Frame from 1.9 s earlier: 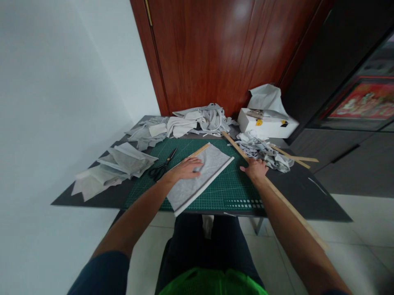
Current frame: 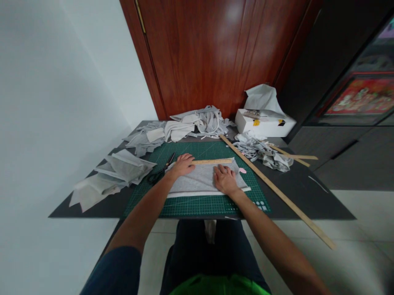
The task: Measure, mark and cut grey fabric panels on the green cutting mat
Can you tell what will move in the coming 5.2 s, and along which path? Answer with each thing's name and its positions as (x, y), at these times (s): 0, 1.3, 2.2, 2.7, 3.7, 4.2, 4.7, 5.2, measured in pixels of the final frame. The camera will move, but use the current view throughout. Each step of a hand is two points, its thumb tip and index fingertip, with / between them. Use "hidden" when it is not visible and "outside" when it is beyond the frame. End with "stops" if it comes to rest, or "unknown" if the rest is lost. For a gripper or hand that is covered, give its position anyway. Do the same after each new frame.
short wooden ruler: (206, 162) (206, 162) (206, 162) (202, 161) (208, 151) (220, 179) (220, 180) (219, 182)
black scissors: (163, 170) (178, 154) (191, 149) stops
left hand: (193, 166)/(195, 159) (178, 154)/(179, 155) (205, 167)/(209, 163) (199, 166)/(203, 160) (203, 151)/(205, 152) (219, 170)/(219, 171) (214, 166)/(218, 164) (216, 160)/(216, 159)
right hand: (215, 175)/(214, 168) (215, 175)/(215, 168) (214, 175)/(215, 168) (211, 182)/(211, 174) (221, 180)/(221, 178) (220, 181)/(220, 177) (223, 183)/(221, 181) (227, 189)/(220, 175)

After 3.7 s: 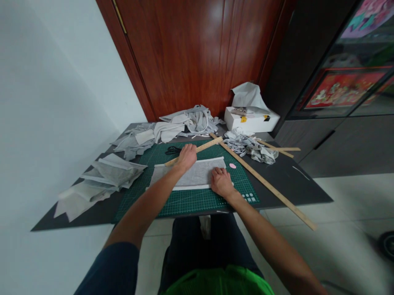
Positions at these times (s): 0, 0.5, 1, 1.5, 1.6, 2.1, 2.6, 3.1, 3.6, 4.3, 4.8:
short wooden ruler: (197, 150) (211, 176) (211, 178) (210, 180) (210, 179) (210, 181) (214, 190) (216, 192) (219, 196) (219, 193) (217, 182)
left hand: (193, 151)/(196, 151) (210, 168)/(209, 169) (205, 164)/(209, 163) (207, 159)/(207, 157) (206, 157)/(206, 157) (207, 156)/(208, 157) (213, 160)/(211, 154) (213, 154)/(210, 152) (213, 154)/(209, 152) (213, 163)/(215, 164) (212, 164)/(215, 160)
right hand: (212, 177)/(212, 175) (211, 178)/(212, 175) (214, 180)/(212, 178) (218, 186)/(211, 172) (218, 184)/(210, 172) (207, 172)/(210, 164) (209, 175)/(211, 167) (210, 179)/(212, 171) (212, 179)/(213, 172) (213, 174)/(214, 168) (218, 176)/(216, 173)

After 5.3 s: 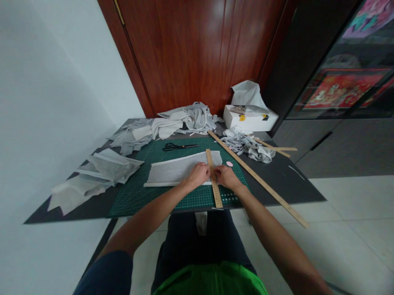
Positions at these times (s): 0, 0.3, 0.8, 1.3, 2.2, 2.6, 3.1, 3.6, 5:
short wooden ruler: (214, 178) (214, 179) (214, 177) (216, 178) (211, 164) (212, 163) (211, 165) (212, 166) (213, 168)
left hand: (208, 171)/(209, 175) (208, 180)/(208, 183) (210, 191)/(213, 193) (209, 190)/(215, 192) (210, 169)/(210, 160) (211, 169)/(214, 164) (213, 177)/(215, 168) (216, 184)/(216, 174) (219, 192)/(218, 177)
right hand: (216, 173)/(213, 175) (210, 173)/(209, 170) (212, 172)/(211, 166) (212, 172)/(213, 165) (217, 170)/(214, 169) (221, 184)/(218, 183) (218, 170)/(215, 168) (217, 170)/(216, 167) (226, 195)/(224, 190)

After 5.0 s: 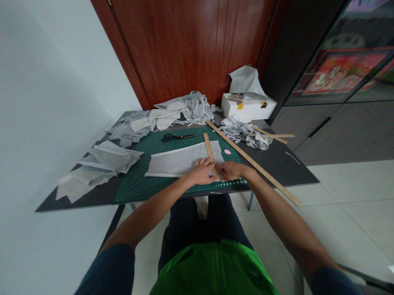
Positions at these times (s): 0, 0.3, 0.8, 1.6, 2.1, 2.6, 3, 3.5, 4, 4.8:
short wooden ruler: (211, 156) (210, 155) (211, 155) (212, 154) (216, 161) (216, 163) (218, 172) stops
left hand: (217, 178)/(215, 165) (217, 178)/(216, 165) (218, 179)/(217, 164) (219, 179)/(218, 163) (220, 175)/(222, 171) (212, 167)/(215, 170) (206, 148)/(209, 149) (213, 147)/(215, 145) (210, 142)/(213, 142) (211, 144)/(213, 141)
right hand: (224, 181)/(222, 176) (223, 177)/(223, 177) (229, 173)/(223, 173) (228, 179)/(222, 168) (225, 177)/(223, 168) (214, 157)/(212, 159) (214, 162)/(213, 163) (215, 162)/(213, 159) (216, 164)/(214, 158) (221, 153)/(222, 154)

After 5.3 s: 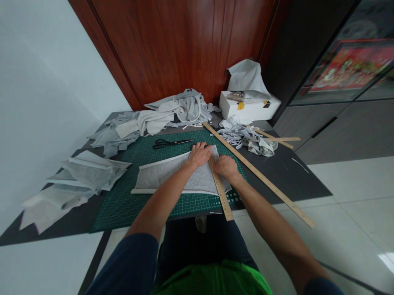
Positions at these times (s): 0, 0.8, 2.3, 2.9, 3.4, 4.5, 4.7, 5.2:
pink tailor's chalk: (228, 160) (228, 160) (228, 160) (228, 160) (226, 159) (215, 147) stops
left hand: (209, 151)/(212, 147) (210, 151)/(212, 147) (214, 155)/(214, 149) (221, 169)/(216, 157) (220, 171)/(216, 155) stops
right hand: (218, 162)/(221, 160) (212, 167)/(209, 162) (224, 176)/(220, 173) (230, 168)/(226, 166) (227, 159)/(227, 160) (215, 147)/(215, 146) stops

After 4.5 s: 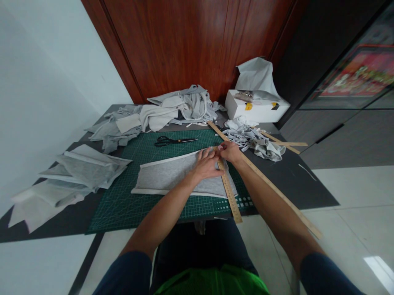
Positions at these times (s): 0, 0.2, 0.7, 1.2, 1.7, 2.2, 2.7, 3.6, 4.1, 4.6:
pink tailor's chalk: (220, 148) (220, 147) (220, 147) (221, 148) (223, 153) (224, 156) (226, 162) (229, 170) (230, 175) (234, 184)
left hand: (223, 172)/(221, 158) (223, 172)/(220, 159) (223, 174)/(220, 157) (223, 174)/(221, 156) (223, 174)/(220, 156) (222, 173)/(220, 156) (222, 174)/(221, 156) (225, 178)/(222, 173) (227, 182)/(223, 173) (227, 187)/(225, 171)
right hand: (220, 148)/(220, 147) (221, 147)/(219, 146) (220, 146)/(219, 145) (221, 147)/(220, 148) (222, 153)/(221, 153) (223, 157)/(222, 157) (224, 161)/(224, 161) (227, 169)/(227, 170) (230, 175)/(229, 175) (233, 184)/(232, 184)

